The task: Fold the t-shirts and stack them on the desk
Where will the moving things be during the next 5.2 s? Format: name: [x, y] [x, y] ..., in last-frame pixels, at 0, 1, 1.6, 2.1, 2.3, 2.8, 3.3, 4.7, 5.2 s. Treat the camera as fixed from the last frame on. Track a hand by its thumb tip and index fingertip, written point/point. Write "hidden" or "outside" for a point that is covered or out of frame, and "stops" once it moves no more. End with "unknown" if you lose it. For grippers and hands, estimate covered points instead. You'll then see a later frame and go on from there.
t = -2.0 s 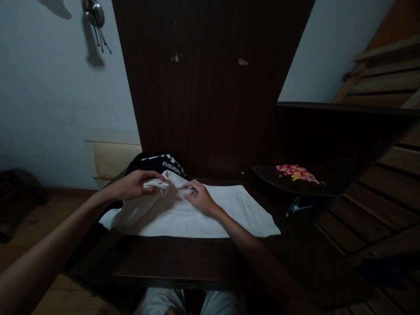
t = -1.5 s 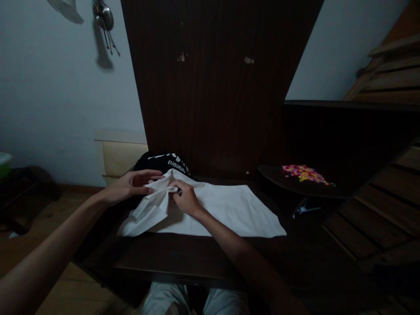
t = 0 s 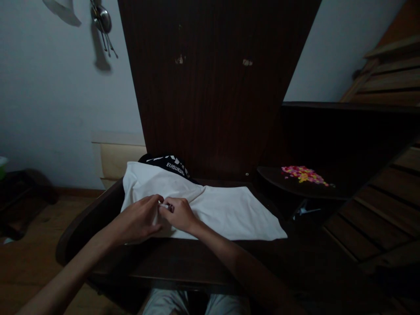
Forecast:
white t-shirt: [205, 210] [200, 213] stops
left hand: [162, 219]/[163, 207] [133, 170]/[141, 167] [137, 179]/[133, 184] [142, 180]/[134, 178] [135, 177]/[127, 164] [140, 173]/[139, 168] [133, 171]/[134, 167] [129, 164]/[126, 164] [139, 165]/[133, 169]
right hand: [158, 209]/[160, 211] [231, 194]/[232, 190] [233, 195]/[234, 190] [233, 195]/[234, 190] [233, 195]/[234, 190] [232, 195]/[230, 189] [201, 190]/[200, 189] [209, 188]/[207, 188] [209, 191]/[206, 186]

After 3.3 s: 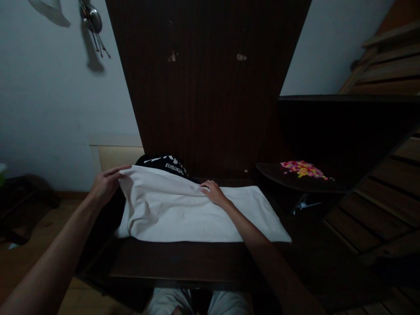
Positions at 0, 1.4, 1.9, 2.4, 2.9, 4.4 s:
left hand: [130, 174]/[131, 169] [126, 166]/[124, 166] [137, 167]/[131, 171] [138, 170]/[134, 174] [132, 174]/[122, 171] [114, 235]/[115, 235]
right hand: [201, 189]/[199, 188] [208, 187]/[207, 187] [208, 190]/[205, 185] [207, 184]/[209, 188] stops

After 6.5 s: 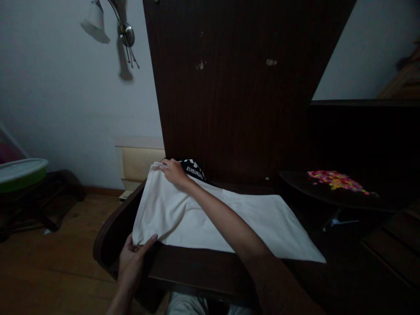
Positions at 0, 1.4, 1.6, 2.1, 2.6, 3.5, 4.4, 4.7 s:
left hand: [155, 234]/[145, 227] [141, 234]/[136, 235] [140, 234]/[139, 234] [141, 238]/[144, 232] [144, 232]/[142, 224] [140, 215]/[132, 212] [136, 219]/[124, 211] [134, 220]/[125, 215]
right hand: [160, 167]/[159, 168] [167, 163]/[166, 166] [168, 164]/[167, 166] [168, 165]/[167, 167] [169, 166]/[168, 168] [169, 163]/[169, 166] [174, 159]/[172, 162] [174, 159]/[172, 162]

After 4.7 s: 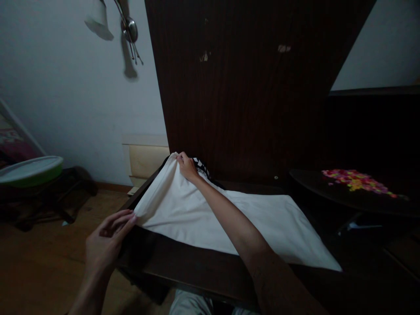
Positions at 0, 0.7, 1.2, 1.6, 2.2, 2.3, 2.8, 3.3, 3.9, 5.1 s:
left hand: [137, 218]/[129, 213] [127, 220]/[129, 216] [179, 224]/[177, 207] [181, 229]/[186, 213] [205, 228]/[204, 230] [206, 215]/[208, 211] [207, 209]/[206, 188] [188, 192]/[194, 179] [187, 184]/[191, 174] [188, 181]/[180, 166]
right hand: [178, 156]/[176, 160] [176, 159]/[174, 162] [171, 162]/[171, 162] [185, 171]/[189, 168] [203, 179]/[204, 181] [204, 179]/[206, 179] [220, 197]/[221, 191] [226, 198]/[228, 189] [197, 253]/[188, 235] unknown

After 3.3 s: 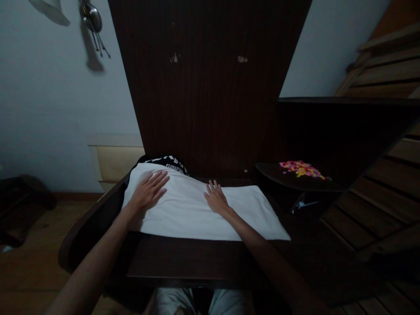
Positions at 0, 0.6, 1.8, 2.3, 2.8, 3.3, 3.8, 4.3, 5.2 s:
left hand: [166, 191]/[171, 178] [164, 183]/[169, 173] [164, 180]/[156, 166] [161, 176]/[158, 163] [201, 217]/[204, 205] [174, 195]/[177, 185] [146, 174]/[138, 167] [146, 174]/[134, 168] [143, 184]/[137, 189]
right hand: [204, 194]/[205, 185] [175, 248]/[166, 232] unknown

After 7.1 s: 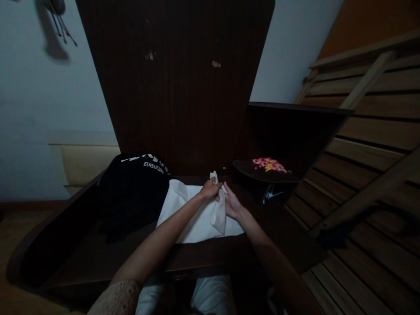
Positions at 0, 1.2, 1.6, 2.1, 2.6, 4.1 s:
white t-shirt: [198, 213] [203, 212] [204, 212] [204, 212] [204, 210] [208, 211]
left hand: [222, 185]/[217, 179] [174, 180]/[174, 181] [174, 182]/[175, 179] [174, 181]/[176, 175] [216, 230]/[219, 214] [241, 230]/[246, 223]
right hand: [223, 183]/[210, 192] [227, 206]/[223, 192] [226, 201]/[226, 185] [226, 201]/[225, 184] [231, 212]/[226, 187] [239, 202]/[236, 185]

